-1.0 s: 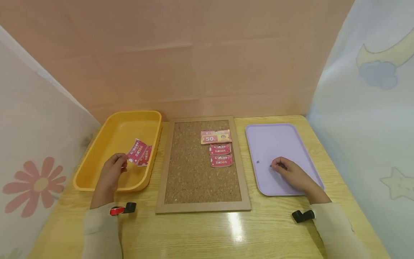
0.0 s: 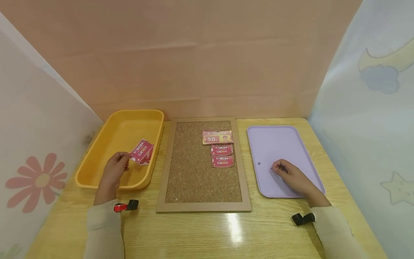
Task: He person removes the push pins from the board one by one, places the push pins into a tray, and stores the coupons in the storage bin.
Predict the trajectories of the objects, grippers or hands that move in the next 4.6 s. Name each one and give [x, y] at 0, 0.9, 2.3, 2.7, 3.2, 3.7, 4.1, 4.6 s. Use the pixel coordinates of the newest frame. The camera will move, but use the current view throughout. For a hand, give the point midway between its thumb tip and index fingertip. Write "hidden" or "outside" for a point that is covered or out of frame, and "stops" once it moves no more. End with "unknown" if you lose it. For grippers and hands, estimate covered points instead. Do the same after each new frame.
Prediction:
small pink coupon: [142, 151] [142, 152] hidden [140, 166] stops
left hand: [129, 155] [129, 155] [158, 148] [188, 150] [208, 147] [216, 143] [216, 144] [216, 148]
right hand: [279, 169] [278, 170] [262, 153] [244, 146] [231, 146] [229, 147] [229, 148] [227, 152]

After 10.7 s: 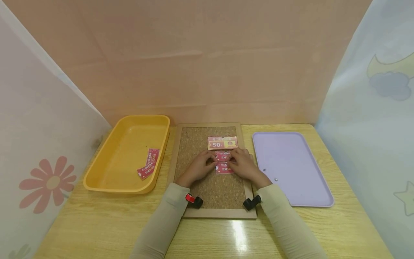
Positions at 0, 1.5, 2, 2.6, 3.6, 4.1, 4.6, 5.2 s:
metal push pin: [226, 163] [226, 163] [227, 163] [228, 163] [226, 164] [226, 164] [227, 164] [234, 159]

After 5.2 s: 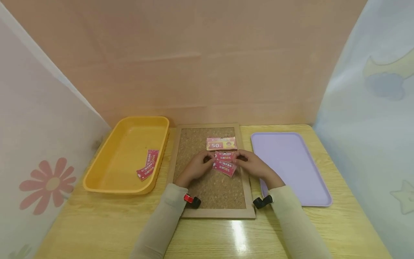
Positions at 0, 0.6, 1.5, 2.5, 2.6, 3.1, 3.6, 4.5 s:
small pink coupon: [224, 167] [211, 165] [160, 156] [145, 157] [145, 157] [143, 158] [143, 160] [142, 164]
metal push pin: [233, 160] [250, 163] [277, 172] [282, 172] [281, 172] [281, 173] [280, 174] [278, 179]
left hand: [218, 160] [204, 158] [149, 155] [133, 159] stops
right hand: [237, 161] [254, 165] [283, 174] [288, 174] stops

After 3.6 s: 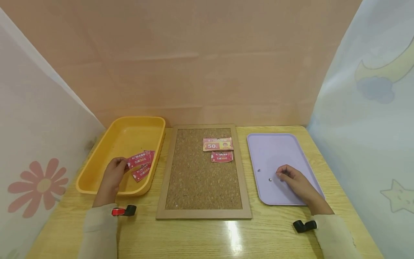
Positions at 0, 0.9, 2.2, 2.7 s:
small pink coupon: [138, 160] [138, 164] hidden [138, 175]
left hand: [126, 160] [125, 160] [153, 153] [198, 156]
right hand: [282, 175] [282, 175] [273, 163] [249, 146]

